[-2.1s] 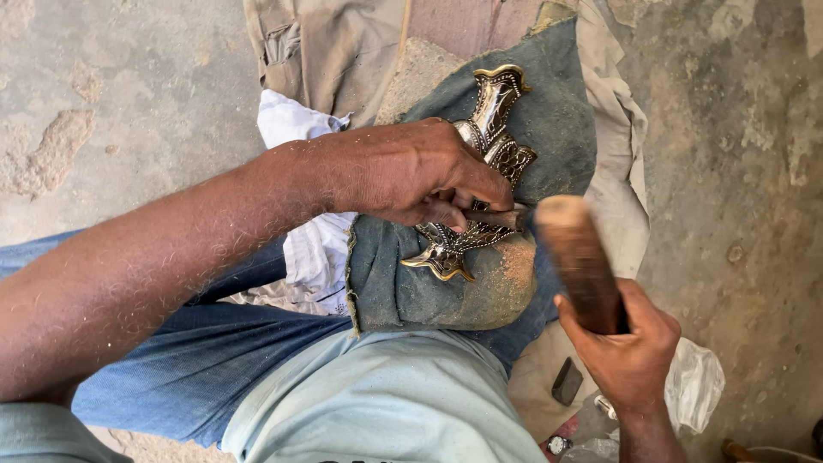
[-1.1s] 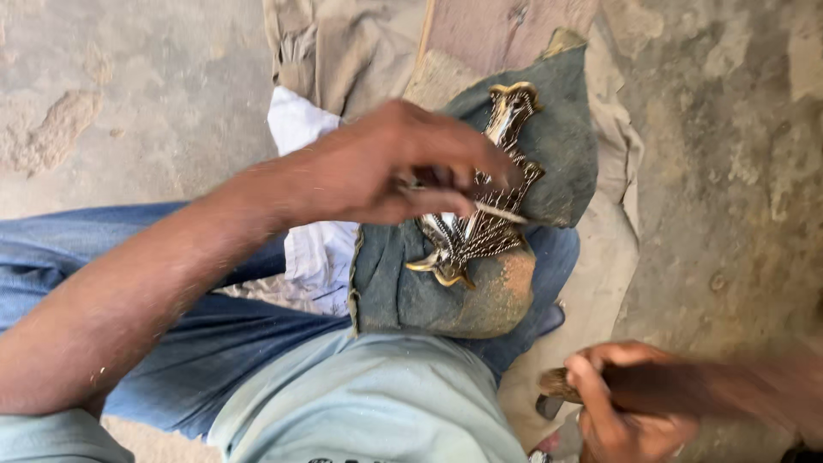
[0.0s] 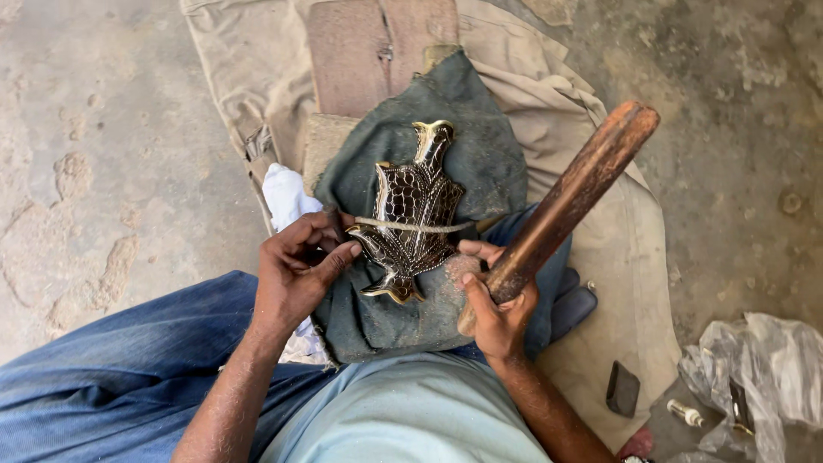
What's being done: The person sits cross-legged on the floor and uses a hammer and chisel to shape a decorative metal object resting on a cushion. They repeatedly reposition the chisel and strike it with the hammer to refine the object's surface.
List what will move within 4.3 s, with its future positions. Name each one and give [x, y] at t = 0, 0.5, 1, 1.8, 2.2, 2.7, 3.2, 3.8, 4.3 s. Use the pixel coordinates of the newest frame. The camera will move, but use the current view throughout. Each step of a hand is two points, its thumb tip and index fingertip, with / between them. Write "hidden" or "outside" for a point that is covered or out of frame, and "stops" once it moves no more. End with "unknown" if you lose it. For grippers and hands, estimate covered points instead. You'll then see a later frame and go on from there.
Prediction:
wooden mallet stick: [563, 212] [587, 236] [590, 224] [609, 199] [504, 114] [566, 87] [634, 106] [480, 90] [603, 66]
small metal chisel: [337, 226] [331, 221] [379, 177] [359, 175] [363, 171] [366, 177] [344, 166] [342, 174] [352, 173]
left hand: [354, 249]/[348, 225] [350, 240]/[342, 220] [394, 192]/[393, 167] [376, 211]/[360, 172] [374, 206]/[360, 157] [373, 211]/[362, 177] [363, 204]/[342, 179] [364, 205]/[340, 181] [372, 208]/[349, 176]
right hand: [469, 279]/[488, 259] [479, 286]/[502, 262] [481, 280]/[503, 258] [533, 248]/[563, 187] [553, 176]/[550, 131] [558, 163]/[550, 116] [578, 166]/[600, 112] [545, 130]/[534, 82] [545, 96]/[547, 36]

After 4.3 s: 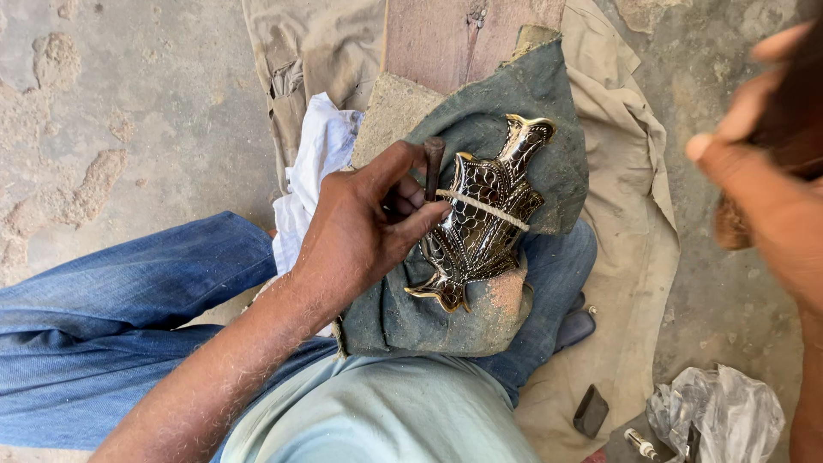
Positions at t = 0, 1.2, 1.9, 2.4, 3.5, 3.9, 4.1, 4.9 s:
wooden mallet stick: [787, 129] [655, 127] [559, 148] outside [627, 161] [785, 244] [624, 168] [612, 139]
small metal chisel: [432, 168] [435, 175] [418, 179] [420, 161] [466, 162] [414, 186] [403, 181] [421, 188]
left hand: [446, 214]/[427, 172] [442, 215]/[434, 163] [429, 214]/[423, 163] [428, 205]/[415, 153] [455, 206]/[467, 154] [425, 224]/[419, 171] [429, 211]/[406, 163] [433, 220]/[427, 177]
right hand: [689, 139]/[729, 72] [676, 223]/[698, 165] [672, 246]/[674, 172] [696, 205]/[733, 175] [725, 240]/[703, 174] [725, 237]/[789, 173] [698, 237]/[709, 196] [634, 238]/[655, 174]

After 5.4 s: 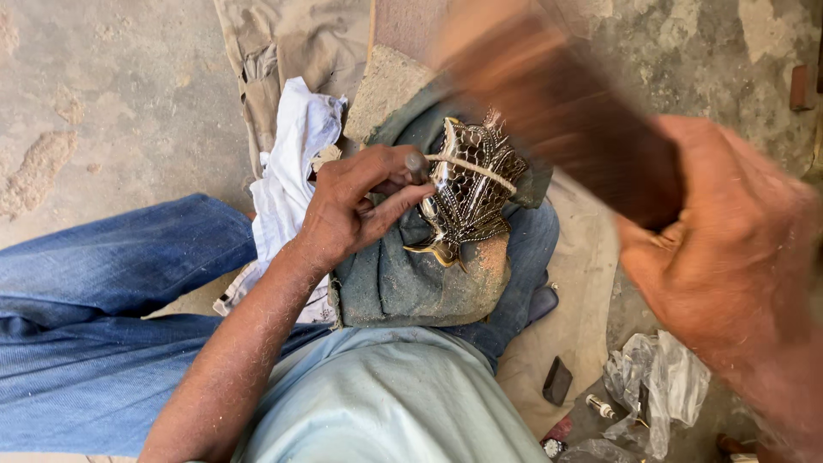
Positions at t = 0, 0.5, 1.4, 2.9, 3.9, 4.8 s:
wooden mallet stick: [572, 116] [525, 177] [517, 173] [563, 139] [527, 295] hidden
small metal chisel: [417, 168] hidden hidden [411, 185] [343, 251] hidden
left hand: [425, 197]/[419, 164] [429, 199]/[423, 178] [426, 205]/[424, 177] [424, 207]/[409, 186] [355, 254]/[354, 249] [400, 281]/[421, 258]
right hand: [607, 199]/[623, 154] [633, 211]/[631, 153] [622, 207]/[615, 152] [599, 200]/[609, 150] [504, 300]/[524, 265] [486, 251]/[491, 228]

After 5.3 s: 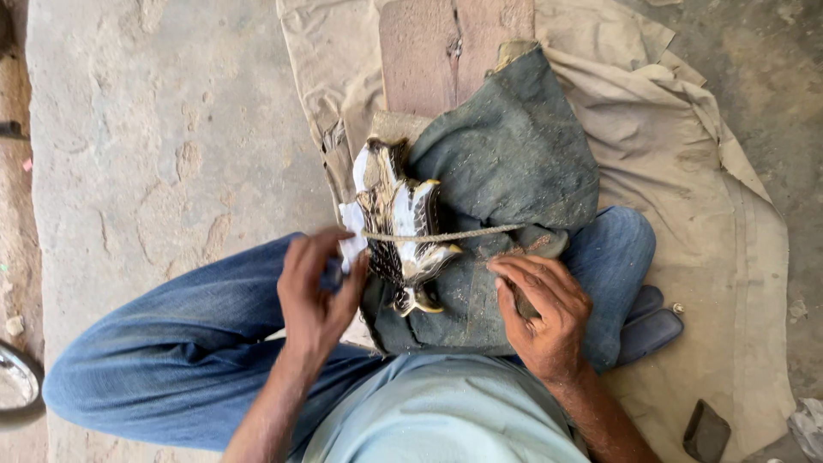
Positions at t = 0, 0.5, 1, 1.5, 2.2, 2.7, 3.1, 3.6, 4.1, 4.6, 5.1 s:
wooden mallet stick: hidden [539, 334] [539, 334] [539, 334] [591, 268] [653, 238] [576, 252] [635, 201] [553, 250] [557, 226] [550, 227]
engraved black and gold metal ornament: [401, 226] [409, 232] [468, 239] [451, 216] stops
left hand: [360, 259]/[348, 239] [393, 278]/[379, 224] [433, 284]/[417, 228] [374, 233]/[377, 204] [455, 292]/[463, 257] [456, 290]/[456, 244] [454, 286]/[454, 245] [455, 287]/[454, 248] [451, 289]/[451, 247] [442, 288]/[446, 251] [433, 288]/[438, 249]
right hand: [501, 278]/[497, 259] [452, 286]/[462, 238] [507, 300]/[518, 263] [547, 263]/[547, 242] [596, 271]/[621, 243] [609, 316]/[633, 266] [640, 279]/[617, 222] [636, 282]/[642, 250] [604, 284]/[599, 227] [610, 292]/[612, 230] [604, 294]/[615, 239]

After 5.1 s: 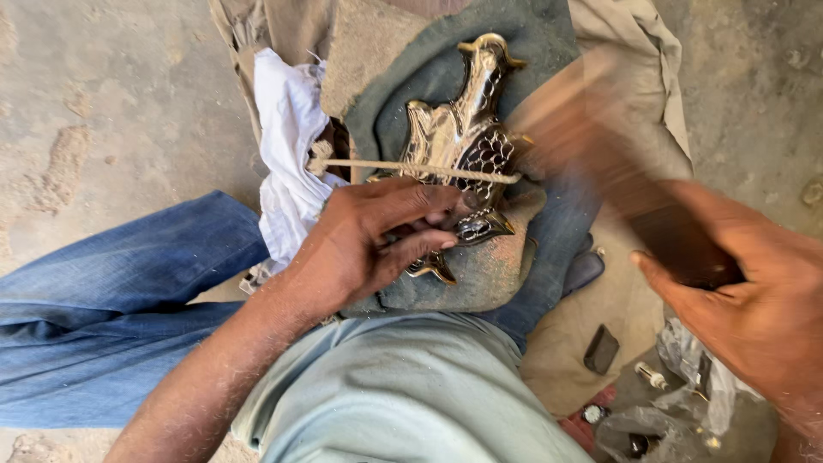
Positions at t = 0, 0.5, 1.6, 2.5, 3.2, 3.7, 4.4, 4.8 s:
wooden mallet stick: [630, 186] [590, 182] [550, 223] [731, 136] [811, 90] [669, 194] [715, 135] [695, 165]
small metal chisel: [460, 207] [426, 201] [413, 202] [461, 202] [488, 195] [488, 195] [489, 194] [476, 198]
engraved black and gold metal ornament: [463, 156] [463, 156] [468, 170] [470, 137] stops
left hand: [451, 245]/[462, 199] [429, 231]/[426, 204] [430, 238]/[423, 202] [450, 235]/[467, 181] [466, 236]/[490, 178] [468, 231]/[494, 173] [476, 226]/[502, 168] [474, 230]/[493, 172]
right hand: [630, 254]/[657, 198] [606, 248]/[638, 191] [530, 245]/[537, 232] [667, 245]/[678, 217] [710, 223]/[723, 175] [727, 244]/[737, 188] [722, 208]/[735, 168] [765, 222]/[790, 168]

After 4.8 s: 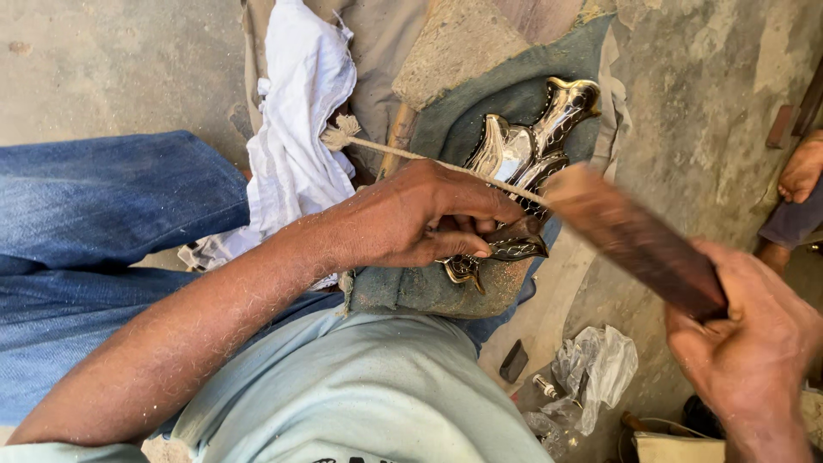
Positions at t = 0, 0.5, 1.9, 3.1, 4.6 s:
wooden mallet stick: [637, 242] [787, 216] [678, 216] [590, 348] [626, 346]
small metal chisel: [509, 230] [517, 223] [473, 205] [570, 287] [558, 274]
left hand: [496, 259]/[537, 213] [493, 252]/[530, 208] [486, 232]/[509, 195] [544, 291]/[593, 287] [522, 282]/[579, 275]
right hand: [670, 294]/[696, 262] [689, 296]/[716, 255] [710, 296]/[740, 272] [504, 360]/[523, 364] [547, 344]/[556, 356]

